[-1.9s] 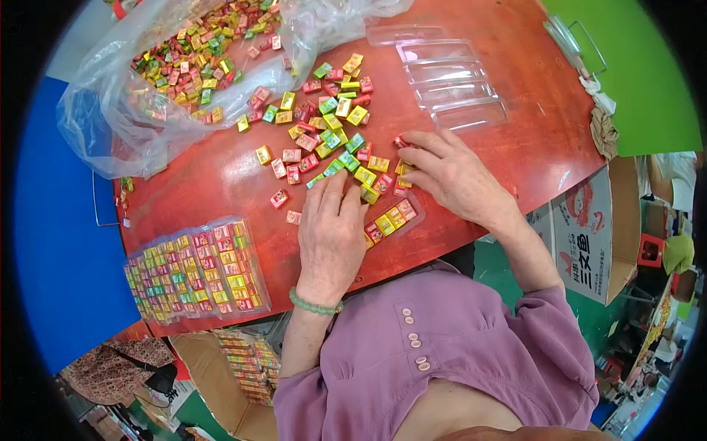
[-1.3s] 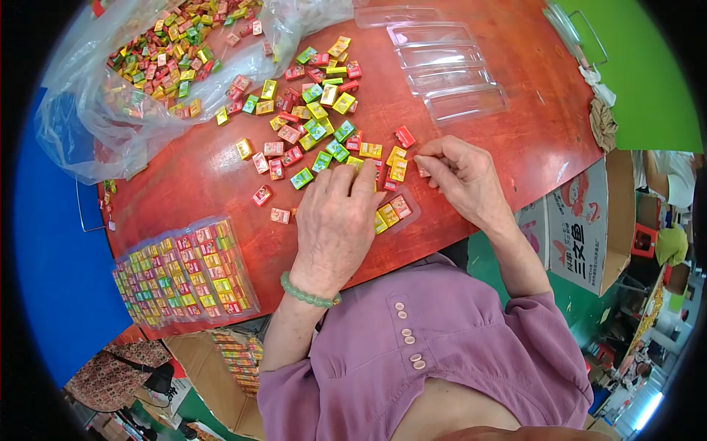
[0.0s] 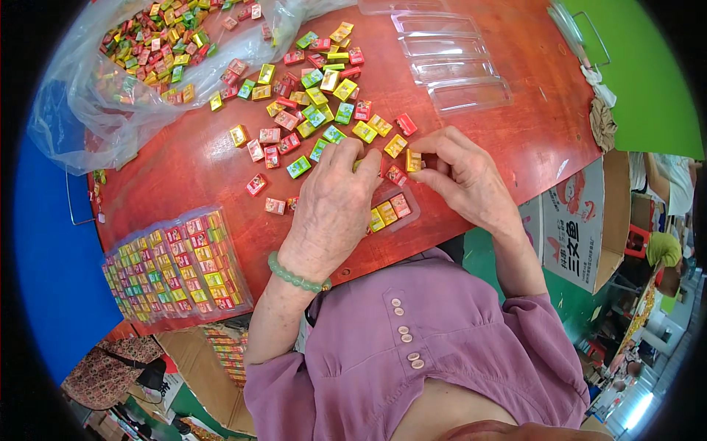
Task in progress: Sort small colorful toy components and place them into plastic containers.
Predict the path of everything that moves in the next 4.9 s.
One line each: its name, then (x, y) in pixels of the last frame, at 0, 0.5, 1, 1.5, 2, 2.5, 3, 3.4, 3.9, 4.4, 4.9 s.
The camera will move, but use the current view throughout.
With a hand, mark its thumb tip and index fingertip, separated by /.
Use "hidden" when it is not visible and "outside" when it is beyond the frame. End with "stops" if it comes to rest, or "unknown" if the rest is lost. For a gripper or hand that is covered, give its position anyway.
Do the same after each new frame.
row of red and yellow toy boxes: hidden hidden hidden hidden hidden (403, 172) (404, 173) (402, 173) (395, 174) (387, 177) (444, 120)
yellow toy box: (413, 160) (427, 164) (428, 176) (424, 173) (425, 173) (426, 172) (424, 172) (421, 173) (413, 172) hidden hidden
pink toy box: (428, 167) (435, 171) (442, 176) (440, 173) (440, 171) (440, 170) (438, 173) hidden hidden hidden hidden
yellow toy box: (395, 146) (395, 146) (395, 146) (395, 146) (408, 140) (458, 171) (451, 176) hidden hidden hidden hidden
red toy box: (397, 176) (397, 176) (397, 176) (397, 176) (397, 176) (397, 176) (397, 176) (423, 171) (416, 170) hidden hidden
left hand: (375, 181)/(375, 154) (385, 189)/(378, 156) (387, 192)/(390, 160) (368, 198)/(372, 154) (334, 202)/(332, 163) (325, 191)/(327, 162) (366, 193)/(366, 160) (374, 194)/(374, 165) (368, 198)/(376, 160) (367, 200)/(370, 171) (422, 135)/(429, 120)
right hand: (417, 178)/(415, 153) (433, 182)/(426, 156) (438, 188)/(432, 161) (429, 187)/(428, 155) (411, 148)/(412, 126) (461, 184)/(455, 160) (431, 192)/(425, 155) (423, 191)/(421, 158) (416, 187)/(412, 157) (407, 187)/(405, 158) (462, 130)/(463, 107)

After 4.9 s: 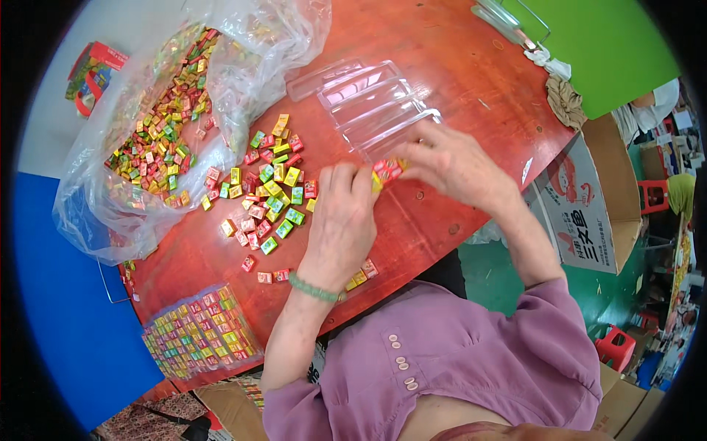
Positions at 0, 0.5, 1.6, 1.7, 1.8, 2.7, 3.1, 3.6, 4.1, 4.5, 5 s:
clear plastic tray: (400, 135) (400, 135) (399, 142) (399, 142) (396, 146) (410, 187) (396, 205) (338, 291) (343, 289) stops
row of red and yellow toy boxes: (388, 171) (400, 138) (398, 141) (398, 141) (395, 145) (412, 184) (397, 203) (338, 290) stops
left hand: (367, 193)/(369, 179) (385, 158)/(384, 146) (403, 208)/(385, 152) (403, 208)/(384, 153) (401, 208)/(379, 154) (378, 299)/(367, 273) (327, 321)/(311, 306) (289, 295)/(259, 279) (301, 254)/(259, 235) (310, 210)/(283, 179) (312, 225)/(293, 195)
right hand: (405, 176)/(399, 154) (417, 140)/(406, 123) (426, 174)/(411, 131) (425, 174)/(410, 131) (427, 175)/(411, 133) (437, 196)/(425, 175) (420, 215)/(410, 200) (373, 297)/(343, 280) (349, 224)/(321, 200) (361, 208)/(339, 185) (380, 206)/(360, 176)

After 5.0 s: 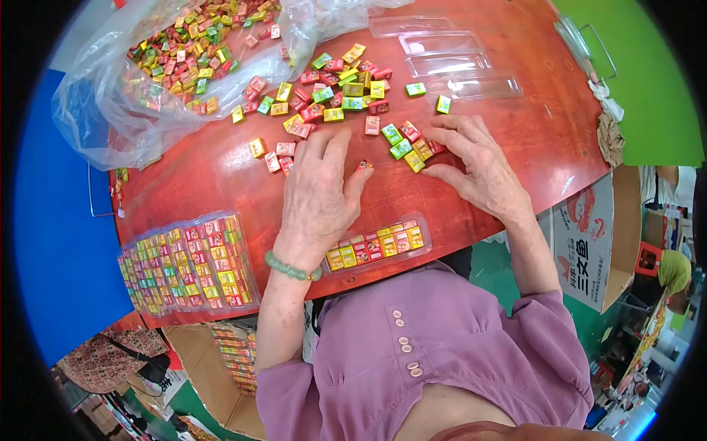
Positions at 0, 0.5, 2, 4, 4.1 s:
left hand: (357, 168)/(349, 130) (381, 171)/(374, 157) (376, 159)/(380, 137) (376, 152)/(371, 134) (376, 151)/(371, 133)
right hand: (432, 170)/(425, 133) (430, 170)/(422, 142) (422, 171)/(406, 148) (417, 158)/(408, 133) (418, 159)/(408, 135)

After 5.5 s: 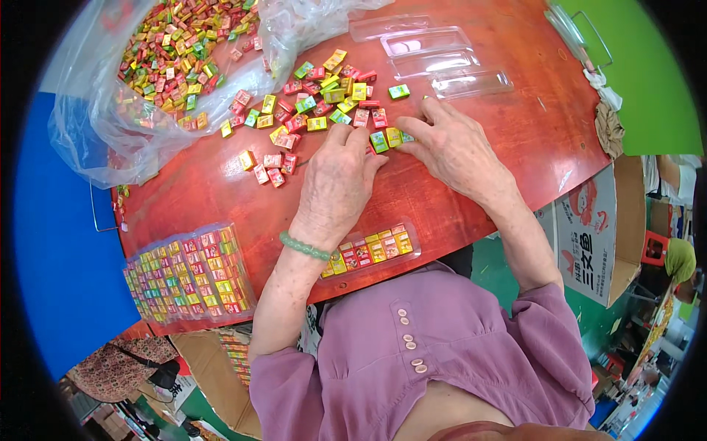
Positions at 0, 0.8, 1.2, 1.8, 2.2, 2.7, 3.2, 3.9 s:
clear plastic tray: (472, 85) (472, 85) (472, 85) (472, 85) (471, 85) (464, 98) stops
row of green, yellow and red toy boxes: (387, 139) (390, 157) (387, 161) (390, 159) (389, 164) (389, 160) (389, 165) (460, 96)
green toy box: (427, 103) (427, 103) (427, 103) (430, 138) (425, 152) (425, 152) hidden hidden
left hand: (377, 159)/(364, 142) (378, 176)/(374, 150) (373, 178)/(372, 153) (376, 178)/(373, 149) (373, 183)/(369, 151) (376, 181)/(369, 145) (377, 180)/(376, 152) (449, 104)/(445, 87)
right hand: (406, 147)/(404, 123) (407, 169)/(399, 144) (414, 152)/(411, 125) (436, 148)/(422, 127) (448, 130)/(439, 110) (441, 149)/(435, 117) (408, 174)/(401, 149) (473, 109)/(471, 86)

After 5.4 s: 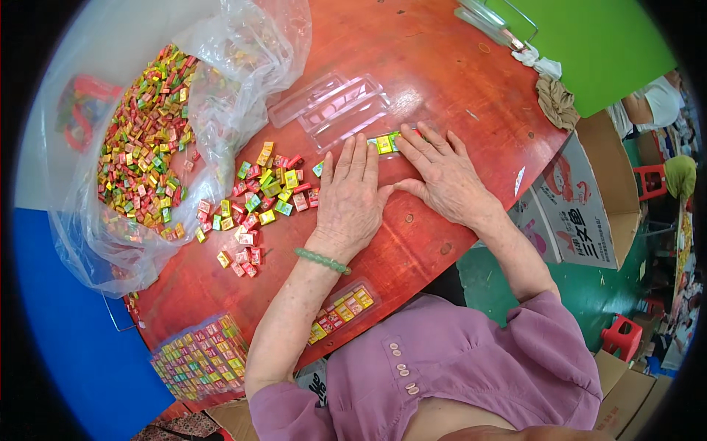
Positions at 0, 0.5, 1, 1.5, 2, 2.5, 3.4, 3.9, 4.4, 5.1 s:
clear plastic tray: (384, 146) (387, 146) (391, 155) (321, 270) (311, 287) (317, 292) (333, 290) stops
row of green, yellow and red toy boxes: (384, 144) (384, 148) (390, 155) (314, 275) (303, 292) (313, 294) (333, 290) stops
green toy box: (319, 169) (319, 169) (319, 169) (319, 169) hidden hidden (370, 199) (381, 206) (380, 216) (380, 216)
red toy box: hidden hidden hidden hidden hidden hidden (377, 190) (391, 196) (390, 211) (393, 213)
left hand: (385, 188)/(371, 145) (346, 208)/(326, 162) (349, 325)/(318, 292) (343, 330)/(319, 303) (306, 304)/(285, 280) (307, 295)/(293, 275) (323, 243)/(310, 211) (323, 249)/(312, 225) (352, 232)/(342, 219) (341, 240)/(337, 224)
right hand: (399, 188)/(401, 139) (408, 174)/(407, 128) (410, 164)/(401, 139) (354, 269)/(332, 247) (312, 193)/(288, 186) (343, 205)/(330, 192) (377, 204)/(370, 187) (390, 193)/(380, 180) (398, 222)/(386, 199) (390, 227)/(379, 206)

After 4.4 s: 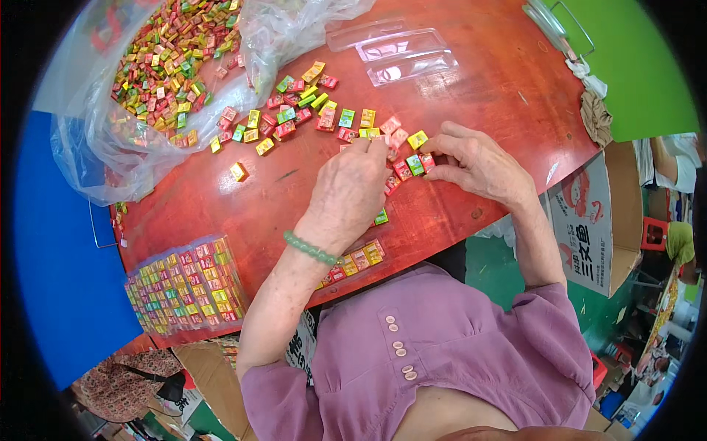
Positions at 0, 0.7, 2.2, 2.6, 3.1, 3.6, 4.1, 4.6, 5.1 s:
green toy box: (415, 165) (416, 165) (453, 140) (439, 139) (433, 137) (428, 130) (430, 150) (432, 170) (430, 170)
red toy box: (428, 162) (430, 164) hidden hidden hidden hidden hidden (448, 176) (456, 162)
red toy box: (402, 170) (403, 165) (441, 138) (428, 136) (422, 129) (419, 123) (420, 163) stops
yellow toy box: (416, 140) (416, 140) (416, 140) (416, 140) (413, 121) (406, 119) (407, 164) stops
left hand: (384, 173)/(377, 157) (371, 178)/(371, 160) (370, 169)/(366, 155) (375, 149)/(367, 138) (364, 151)/(363, 145) (385, 160)/(373, 142) (363, 168)/(352, 159) (378, 182)/(369, 171) (385, 186)/(380, 161)
right hand: (433, 175)/(426, 149) (424, 178)/(418, 154) (446, 154)/(450, 134) (433, 151)/(440, 134) (417, 142)/(425, 115) (409, 133)/(418, 111) (417, 174)/(420, 149) (441, 195)/(436, 153) (453, 175)/(452, 152)

